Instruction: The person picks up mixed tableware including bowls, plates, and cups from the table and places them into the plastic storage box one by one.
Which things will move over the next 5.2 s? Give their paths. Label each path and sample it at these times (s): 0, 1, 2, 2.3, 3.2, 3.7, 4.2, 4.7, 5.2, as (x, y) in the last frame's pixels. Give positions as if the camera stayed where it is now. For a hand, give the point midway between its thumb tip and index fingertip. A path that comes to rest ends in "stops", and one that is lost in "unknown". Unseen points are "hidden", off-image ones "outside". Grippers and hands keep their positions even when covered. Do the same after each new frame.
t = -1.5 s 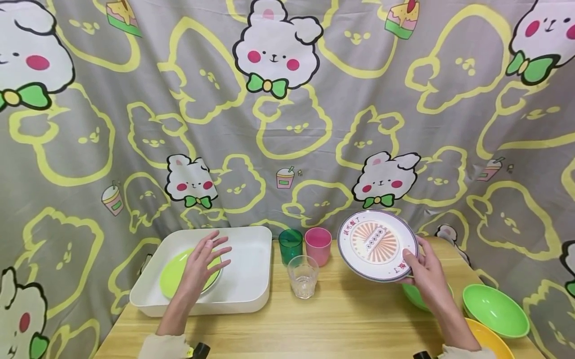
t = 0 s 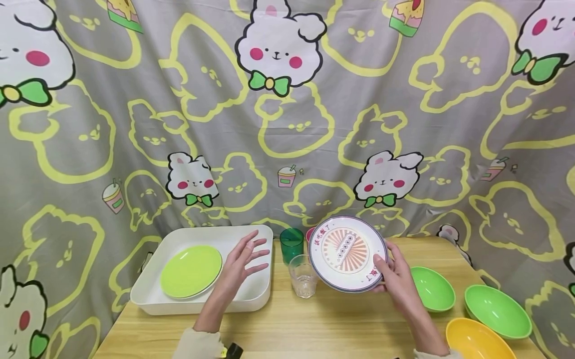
white plate with orange sunburst pattern: (348, 254) (332, 263) (323, 270) (321, 272) (291, 263) (253, 253) (212, 254) (191, 261) (189, 267)
left hand: (256, 238) (289, 249) (293, 260) (291, 261) (263, 254) (223, 248) (181, 252) (161, 259) (156, 266)
right hand: (380, 248) (362, 255) (352, 262) (348, 263) (354, 264) (373, 269) (392, 274) (406, 277) (418, 276)

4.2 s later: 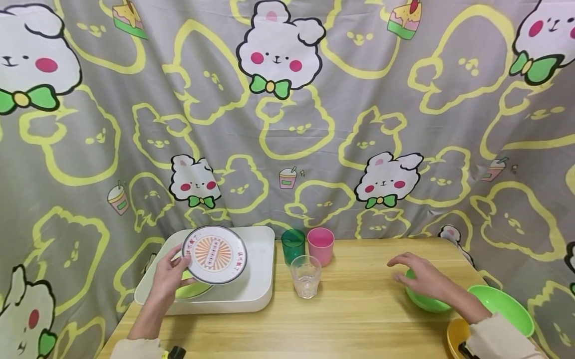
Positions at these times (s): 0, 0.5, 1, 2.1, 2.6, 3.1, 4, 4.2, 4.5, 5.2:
white plate with orange sunburst pattern: (215, 254) (194, 261) (193, 267) stops
small green bowl: (429, 291) (429, 291) (429, 291) (430, 293) (428, 291) (426, 288) (428, 274) (428, 268) (424, 261) (415, 252)
left hand: (184, 252) (164, 260) (160, 266) (173, 283) (172, 285) unknown
right hand: (392, 275) (407, 277) (419, 276) (434, 281) (434, 280) (436, 276) (444, 263) (445, 258) (443, 254) (435, 246)

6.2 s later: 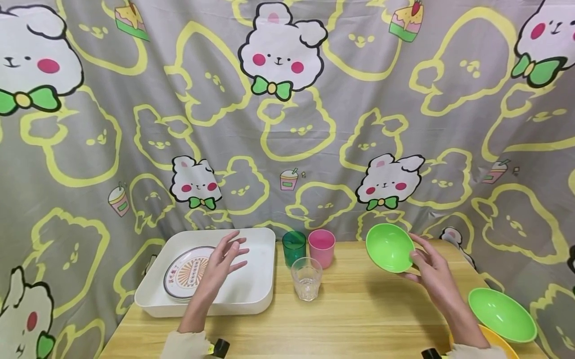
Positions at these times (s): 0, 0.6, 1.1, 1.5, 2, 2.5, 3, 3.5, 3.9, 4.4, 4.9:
small green bowl: (391, 247) (377, 246) (365, 247) (359, 248) (344, 253) (330, 260) (321, 266) (319, 269) (318, 270) (316, 268) (302, 261)
left hand: (238, 239) (255, 237) (270, 238) (277, 237) (285, 243) (297, 248) (302, 252) (304, 256) (304, 257) (300, 255) (286, 251)
right hand: (413, 243) (399, 240) (387, 242) (380, 243) (364, 248) (350, 253) (341, 258) (338, 259) (337, 261) (340, 259) (348, 267)

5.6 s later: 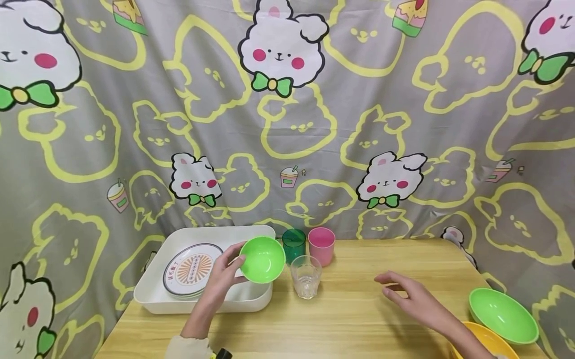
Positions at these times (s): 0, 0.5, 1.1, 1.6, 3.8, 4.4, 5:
small green bowl: (262, 259) (248, 255) stops
yellow bowl: (487, 342) (487, 342) (487, 342) (487, 342) (454, 341) (450, 329) (438, 302)
left hand: (245, 251) (230, 249) (227, 250) (228, 248) (224, 246) (220, 243) (224, 238)
right hand: (379, 287) (404, 306) (430, 322) (444, 333) (453, 330) (455, 307) (449, 287)

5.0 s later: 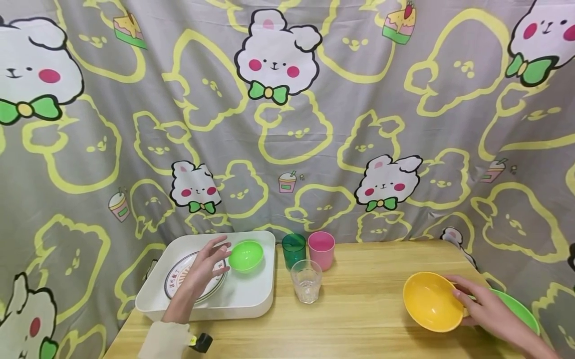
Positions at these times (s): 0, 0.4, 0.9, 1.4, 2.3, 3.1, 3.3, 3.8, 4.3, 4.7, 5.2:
yellow bowl: (434, 301) (423, 285) (415, 270) (406, 256) (389, 243) (375, 247) (369, 249) (355, 254) (342, 261) (334, 267) (329, 271)
left hand: (224, 243) (231, 242) (238, 237) (245, 235) (257, 234) (280, 241) (282, 242) (295, 248) (304, 252) (310, 256) (313, 261)
right hand: (447, 287) (444, 274) (437, 262) (428, 250) (413, 239) (399, 243) (392, 246) (376, 249) (362, 255) (353, 259) (347, 261)

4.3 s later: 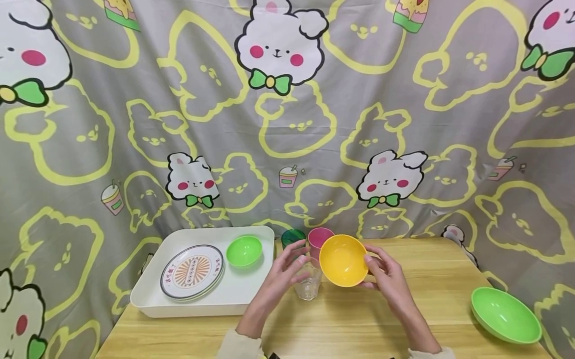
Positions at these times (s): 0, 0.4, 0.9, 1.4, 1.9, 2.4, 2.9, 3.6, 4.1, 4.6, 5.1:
yellow bowl: (344, 260) (337, 267) (331, 270) (330, 273) (325, 269) (303, 261) (276, 246) (249, 244) (245, 244) stops
left hand: (305, 250) (311, 254) (314, 259) (312, 260) (308, 257) (285, 251) (257, 241) (230, 239) stops
right hand: (364, 254) (355, 257) (349, 260) (348, 261) (350, 259) (363, 264) (382, 271) (415, 278) (440, 289) (467, 296) (475, 301)

